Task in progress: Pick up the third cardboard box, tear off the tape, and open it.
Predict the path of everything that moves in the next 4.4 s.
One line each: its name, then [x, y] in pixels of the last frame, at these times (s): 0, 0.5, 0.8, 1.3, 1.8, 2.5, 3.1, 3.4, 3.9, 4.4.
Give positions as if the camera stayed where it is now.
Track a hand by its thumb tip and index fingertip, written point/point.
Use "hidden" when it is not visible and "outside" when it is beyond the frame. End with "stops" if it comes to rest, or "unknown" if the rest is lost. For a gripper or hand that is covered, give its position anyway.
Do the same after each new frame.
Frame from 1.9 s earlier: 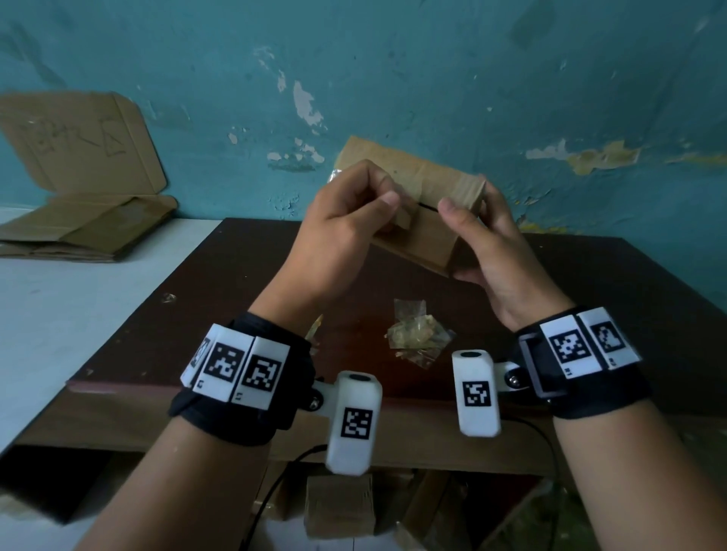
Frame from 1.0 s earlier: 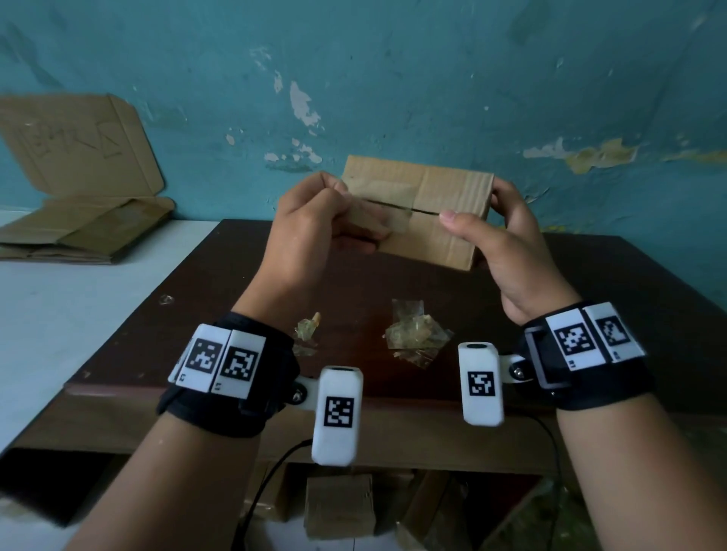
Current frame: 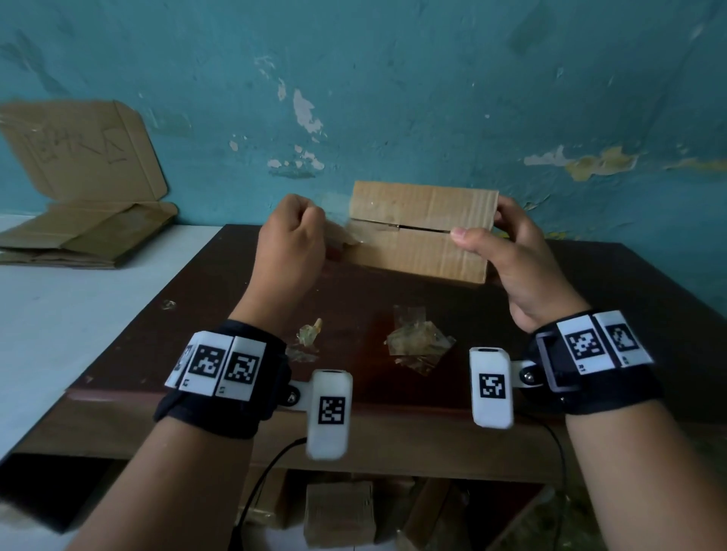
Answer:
small brown cardboard box: [420, 231] [427, 229] [424, 232] [426, 233] [412, 234] [421, 233] [432, 237] [434, 238] [459, 223] [446, 231]
strip of clear packing tape: [343, 232] [336, 222] [335, 226] [362, 233] [353, 220] [351, 219] [343, 219] [342, 220] [293, 214] [313, 278]
left hand: [315, 214]/[326, 223] [308, 210]/[319, 219] [310, 217]/[316, 220] [326, 231]/[358, 227] [379, 233]/[350, 231] [347, 220]/[345, 234] [333, 221]/[340, 231] [328, 224]/[337, 228] [271, 217]/[280, 215] [301, 266]/[312, 262]
right hand: [457, 230]/[465, 200] [463, 230]/[470, 203] [460, 234]/[467, 205] [458, 232]/[468, 204] [433, 238]/[456, 208] [456, 236]/[466, 207] [469, 237]/[472, 205] [473, 238]/[476, 204] [502, 229]/[500, 197] [485, 233]/[483, 201]

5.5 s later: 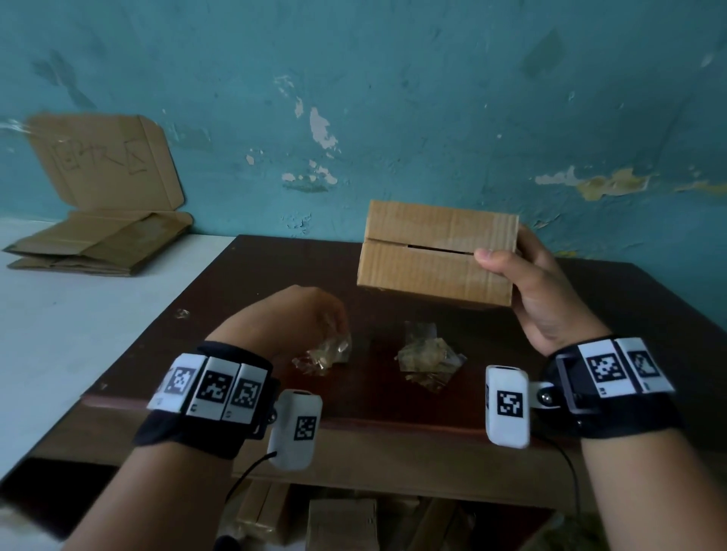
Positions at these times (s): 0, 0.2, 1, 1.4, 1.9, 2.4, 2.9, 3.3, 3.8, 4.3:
small brown cardboard box: [438, 252] [439, 251] [437, 252] [431, 238] [412, 239] [418, 242] [424, 236] [424, 235] [422, 248] [421, 246]
left hand: [320, 328]/[346, 336] [333, 335]/[348, 341] [314, 276]/[322, 281] [363, 229]/[365, 215] [388, 226]/[355, 208] [389, 259]/[365, 217] [387, 285]/[371, 195] [407, 245]/[370, 195] [401, 252]/[358, 216] [398, 258]/[357, 226]
right hand: [476, 256]/[475, 226] [480, 255]/[478, 225] [477, 255]/[474, 226] [466, 232]/[475, 207] [443, 246]/[447, 215] [432, 252]/[456, 212] [432, 275]/[455, 223] [437, 253]/[450, 218] [454, 242]/[464, 224] [420, 267]/[461, 217]

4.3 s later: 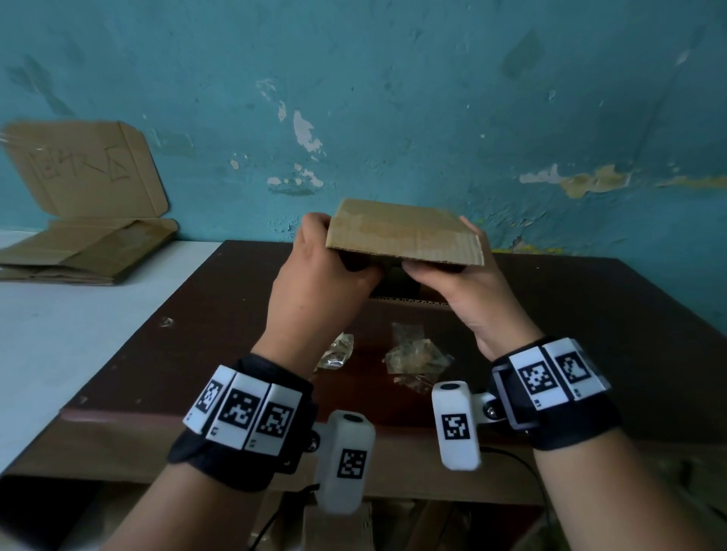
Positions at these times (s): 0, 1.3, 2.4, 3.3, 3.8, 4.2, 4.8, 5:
small brown cardboard box: [404, 248] [414, 262] [402, 264] [402, 244] [397, 226] [393, 230] [391, 247] [386, 255]
left hand: [382, 260]/[340, 229] [350, 240]/[349, 273] [335, 242]/[335, 273] [346, 292]/[333, 207] [309, 257]/[332, 189] [306, 192]/[338, 206] [367, 250]/[335, 224] [373, 257]/[332, 232]
right hand: [404, 268]/[445, 218] [421, 267]/[457, 220] [443, 272]/[428, 240] [483, 292]/[463, 210] [475, 250]/[478, 206] [467, 229]/[458, 206] [414, 255]/[447, 213] [399, 265]/[439, 220]

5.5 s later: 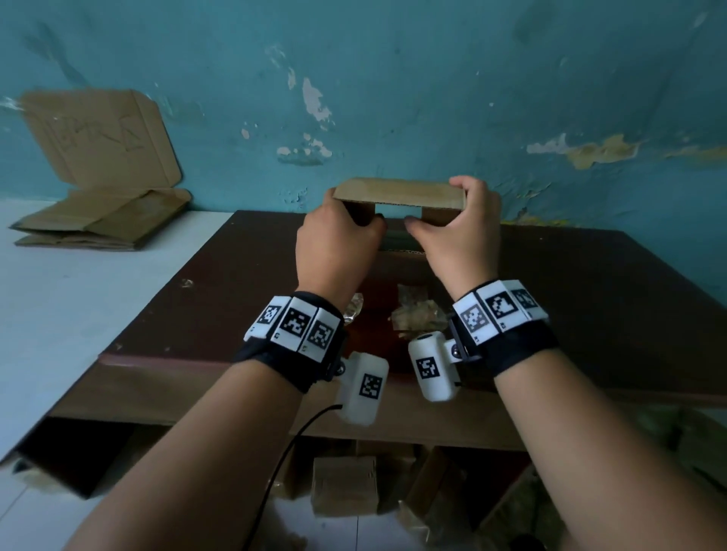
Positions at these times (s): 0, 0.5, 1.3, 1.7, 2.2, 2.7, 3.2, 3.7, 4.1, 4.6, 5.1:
small brown cardboard box: [400, 214] [419, 217] [399, 257] [398, 252] [390, 244] [371, 251] [384, 263] [380, 272] [375, 268] [379, 239] [354, 291]
left hand: [375, 214]/[353, 200] [390, 212]/[370, 219] [323, 241]/[333, 263] [335, 229]/[350, 253] [329, 223]/[329, 236] [316, 260]/[322, 251] [347, 264]/[326, 248] [334, 273]/[306, 277] [313, 244]/[287, 276] [314, 251]/[315, 261] [294, 258]/[291, 278]
right hand: [411, 216]/[451, 181] [437, 218]/[481, 184] [468, 250]/[468, 254] [451, 247]/[471, 206] [448, 224]/[441, 219] [415, 254]/[433, 235] [435, 248]/[421, 256] [431, 281]/[429, 277] [420, 253]/[427, 272] [433, 264]/[431, 267] [425, 320]/[415, 319]

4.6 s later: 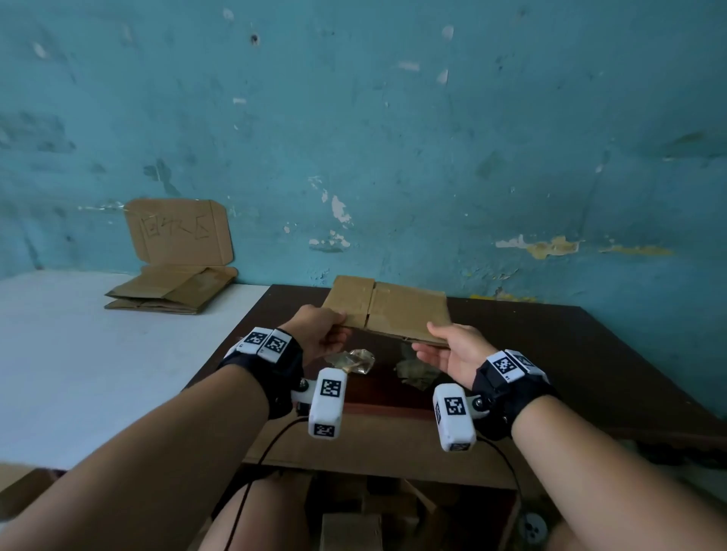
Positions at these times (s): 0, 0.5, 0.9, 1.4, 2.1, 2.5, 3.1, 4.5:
small brown cardboard box: [387, 309] [370, 345] [378, 357] [372, 362] [378, 391] [383, 339] [220, 296] [174, 277]
left hand: [342, 316]/[343, 323] [329, 321]/[324, 335] [338, 330]/[331, 341] [325, 331]/[326, 345] [328, 326]/[332, 341] [334, 349]/[336, 358] [178, 300]/[167, 301] [142, 294]/[137, 292]
right hand: [425, 327]/[424, 330] [420, 366]/[414, 367] [422, 323]/[414, 347] [443, 317]/[424, 345] [430, 335]/[421, 350] [422, 346]/[421, 351] [262, 309]/[270, 301] [210, 283]/[216, 283]

